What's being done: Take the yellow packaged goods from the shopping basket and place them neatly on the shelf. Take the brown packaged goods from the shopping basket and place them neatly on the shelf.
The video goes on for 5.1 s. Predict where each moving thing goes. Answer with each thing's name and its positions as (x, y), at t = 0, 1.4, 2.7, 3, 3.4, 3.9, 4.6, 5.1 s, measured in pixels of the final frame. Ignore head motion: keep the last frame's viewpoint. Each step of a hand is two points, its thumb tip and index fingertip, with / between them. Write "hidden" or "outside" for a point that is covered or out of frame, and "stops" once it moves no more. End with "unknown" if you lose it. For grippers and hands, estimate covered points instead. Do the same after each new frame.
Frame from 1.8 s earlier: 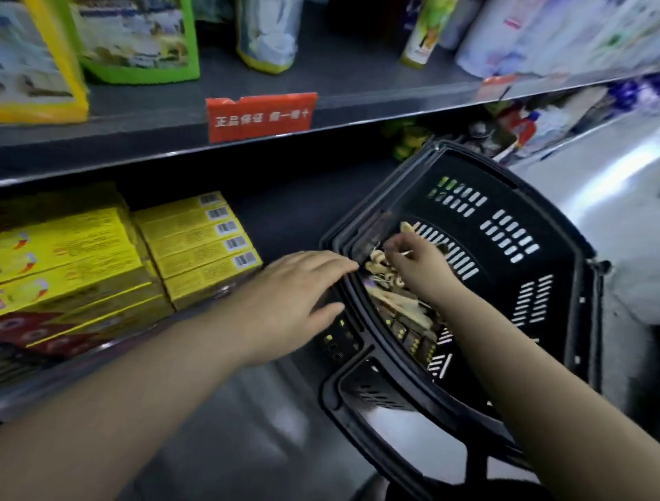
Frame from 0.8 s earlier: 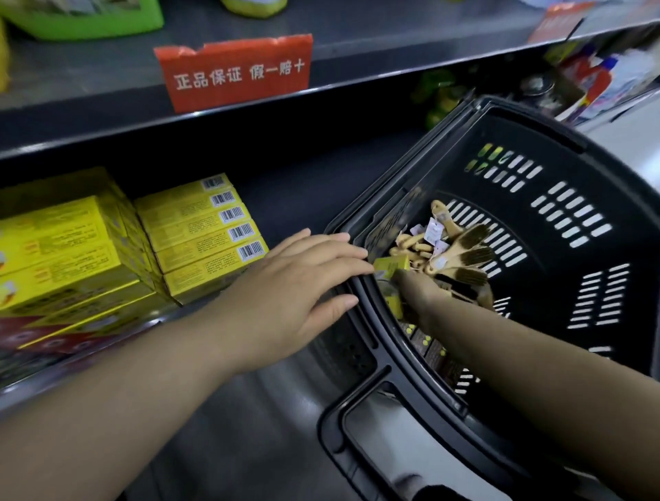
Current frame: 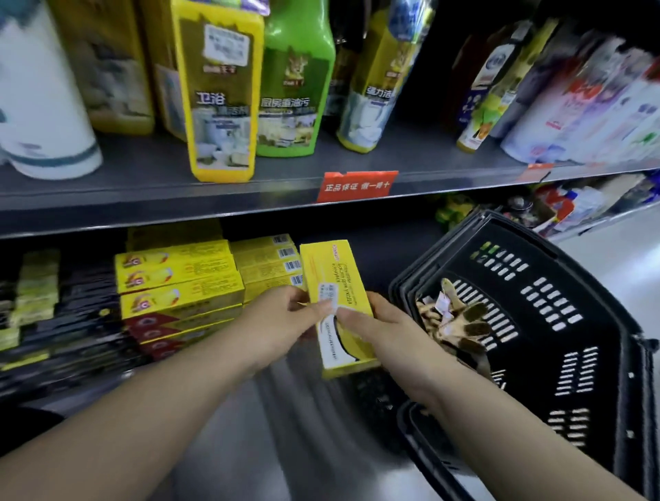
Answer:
black shopping basket: (521, 346) (521, 346) (578, 352) (599, 358) (578, 373) (551, 374) (556, 385) (556, 385)
yellow box: (338, 307) (254, 233) (263, 233) stops
brown shoe polish box: hidden hidden hidden hidden (485, 418) (452, 432) (496, 351) (517, 318)
left hand: (335, 303)/(335, 306) (238, 269)/(226, 227) (462, 316)/(465, 317) (510, 353)/(510, 361) (525, 334)/(488, 341) (493, 336)/(489, 334) (528, 317)/(512, 287) (532, 323)/(515, 294)
right hand: (337, 307)/(332, 297) (261, 241)/(265, 228) (437, 374)/(447, 315) (515, 425)/(492, 371) (494, 411)/(476, 409) (437, 373)/(444, 363) (524, 335)/(504, 315) (464, 377)/(462, 381)

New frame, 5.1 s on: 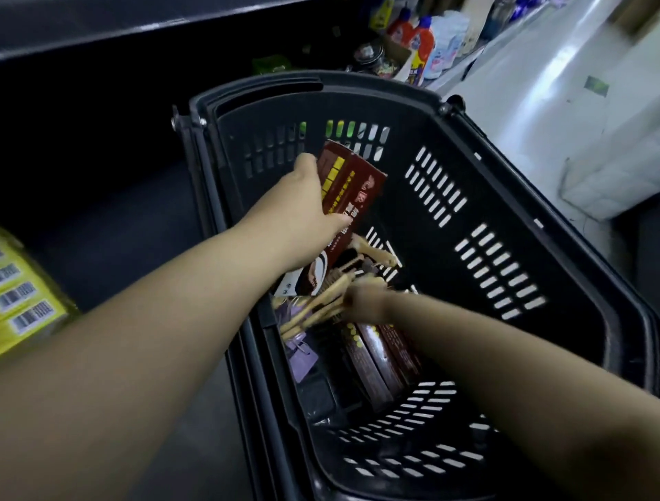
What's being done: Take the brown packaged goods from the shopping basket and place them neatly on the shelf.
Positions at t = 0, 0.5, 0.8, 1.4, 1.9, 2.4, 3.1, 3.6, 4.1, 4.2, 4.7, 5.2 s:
brown shoe polish box: (335, 212) (352, 195) (338, 175) (324, 170) (337, 164) (339, 157) (240, 147) outside outside outside outside outside
brown shoe polish box: (366, 367) (355, 373) (371, 289) (360, 210) (361, 210) (362, 215) (300, 163) outside outside outside outside outside
brown shoe polish box: (384, 356) (384, 356) (384, 356) (384, 356) (377, 346) (380, 352) (434, 212) outside outside (52, 277) (120, 258) (146, 256)
left hand: (356, 210)/(326, 174) (360, 212)/(335, 175) (350, 182)/(318, 152) (391, 181)/(327, 152) (385, 209)/(329, 133) (384, 211)/(332, 137) (326, 135)/(317, 147) outside outside outside outside outside
right hand: (337, 307)/(341, 310) (330, 346)/(331, 324) (401, 260)/(374, 238) (390, 185)/(368, 170) (362, 359)/(368, 333) (362, 347)/(371, 322) (434, 168)/(410, 198) outside outside (4, 240)/(41, 265) (113, 264)/(90, 240) (71, 267)/(74, 249)

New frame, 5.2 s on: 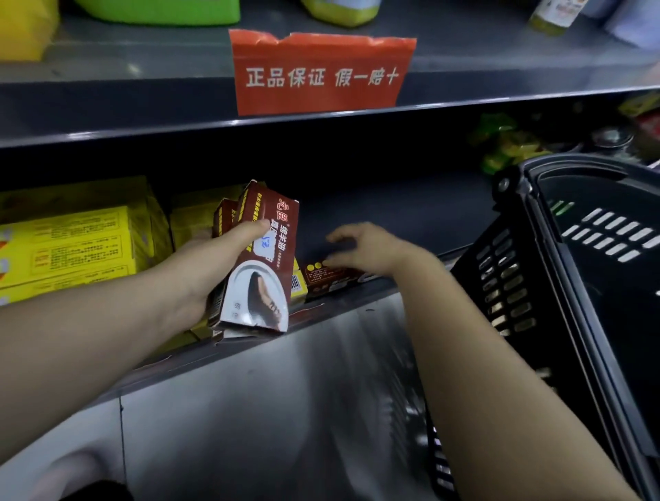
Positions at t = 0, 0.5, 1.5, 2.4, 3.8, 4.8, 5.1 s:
black shopping basket: (577, 315) (577, 315) (577, 315) (577, 315) outside outside outside
brown shoe polish box: (224, 258) (268, 268) (269, 263) (331, 230) (330, 225) stops
brown shoe polish box: (260, 258) (311, 232) (331, 248) (339, 244) stops
brown shoe polish box: hidden hidden hidden hidden (556, 447) outside (652, 376)
brown shoe polish box: outside outside outside outside outside outside (607, 438)
left hand: (272, 219)/(265, 241) (255, 218)/(272, 239) (242, 220)/(250, 238) (277, 305)/(271, 249) (623, 375)/(583, 357) outside outside
right hand: (325, 258)/(323, 241) (312, 219)/(305, 228) (338, 275)/(331, 230) (329, 225)/(318, 211) (541, 426)/(561, 408) (595, 435)/(586, 422) (562, 440)/(565, 436)

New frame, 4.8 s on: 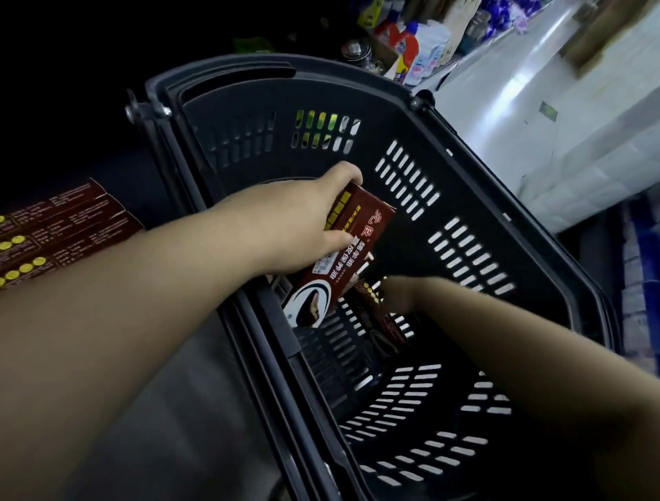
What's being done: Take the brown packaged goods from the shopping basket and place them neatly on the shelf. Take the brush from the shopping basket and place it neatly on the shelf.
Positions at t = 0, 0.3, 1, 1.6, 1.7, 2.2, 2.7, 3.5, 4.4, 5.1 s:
black shopping basket: (382, 284) (382, 284) (382, 284) (382, 284) (382, 284) (382, 284) (382, 284) (382, 284) (382, 284) (425, 213)
brown shoe polish box: (335, 256) (334, 258) (273, 167) outside outside outside outside outside outside outside
brown shoe polish box: (379, 313) (369, 315) (394, 146) outside outside (5, 168) outside (13, 185) stops
left hand: (359, 233)/(364, 174) (355, 234)/(360, 176) (254, 77)/(251, 116) outside outside outside outside outside outside/(12, 128) (313, 157)/(296, 172)
right hand: (376, 312)/(374, 304) (367, 325)/(372, 320) (434, 167)/(388, 149) outside outside outside outside outside (90, 136)/(47, 48) (256, 250)/(257, 175)

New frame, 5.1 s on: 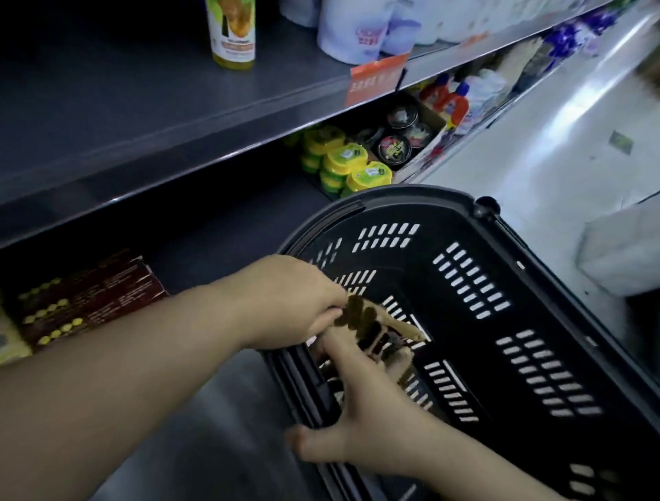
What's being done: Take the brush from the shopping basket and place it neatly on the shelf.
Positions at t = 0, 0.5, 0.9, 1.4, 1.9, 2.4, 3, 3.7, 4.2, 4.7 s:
black shopping basket: (464, 351) (500, 325) (494, 325) (529, 376) (522, 319) stops
wooden shoe brush: hidden (351, 310) (357, 317) (416, 262) (420, 240) (393, 274) (425, 238) (409, 230) (402, 226) (408, 232)
wooden shoe brush: hidden hidden hidden hidden hidden (385, 315) (440, 260) (424, 252) (424, 244) (427, 249)
wooden shoe brush: hidden hidden hidden hidden hidden hidden hidden (398, 348) (475, 270) (452, 256)
left hand: (348, 305)/(331, 311) (375, 298)/(349, 307) (380, 294)/(349, 306) (415, 269)/(389, 292) (419, 268)/(410, 272) (362, 282)/(365, 279) (441, 254)/(430, 263) (424, 268)/(425, 264) (422, 245)/(426, 247) (448, 272)/(436, 252)
right hand: (286, 429)/(292, 346) (351, 327)/(352, 331) (359, 333)/(365, 335) (414, 308)/(397, 282) (412, 310)/(402, 308) (376, 325)/(371, 340) (413, 279)/(421, 286) (394, 363)/(392, 364) (459, 289)/(442, 292) (437, 282)/(435, 265)

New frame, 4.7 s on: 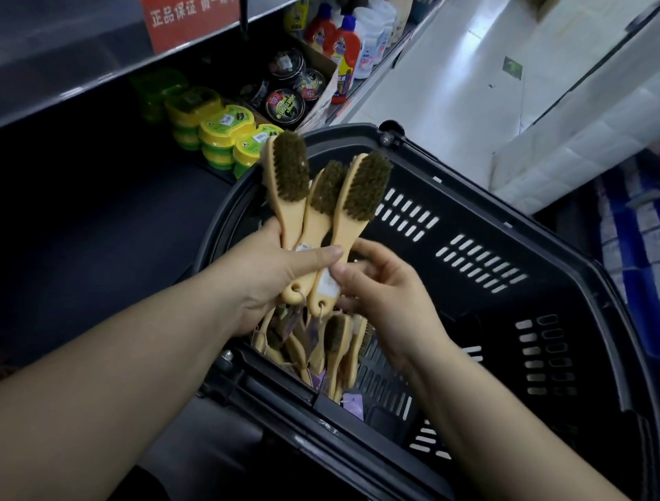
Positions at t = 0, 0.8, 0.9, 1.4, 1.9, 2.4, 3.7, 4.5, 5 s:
wooden shoe brush: (289, 212) (285, 183) (292, 179) (272, 151) (14, 272) outside outside outside outside
wooden shoe brush: (316, 227) (312, 207) (317, 202) (307, 162) (68, 274) outside outside outside (89, 287)
wooden shoe brush: (346, 229) (342, 198) (347, 194) (337, 135) (26, 256) outside (42, 312) outside outside
wooden shoe brush: hidden (300, 334) (309, 321) (372, 209) (141, 279) (56, 307) outside stops
left hand: (342, 253)/(330, 228) (329, 242)/(315, 213) (333, 236)/(318, 208) (336, 188)/(338, 170) (103, 298)/(120, 269) outside outside outside outside
right hand: (334, 266)/(331, 244) (301, 342)/(304, 334) (319, 328)/(319, 328) (390, 254)/(343, 239) (133, 286)/(87, 317) (79, 328)/(68, 329) (77, 305)/(71, 308) outside (88, 287)/(86, 293)

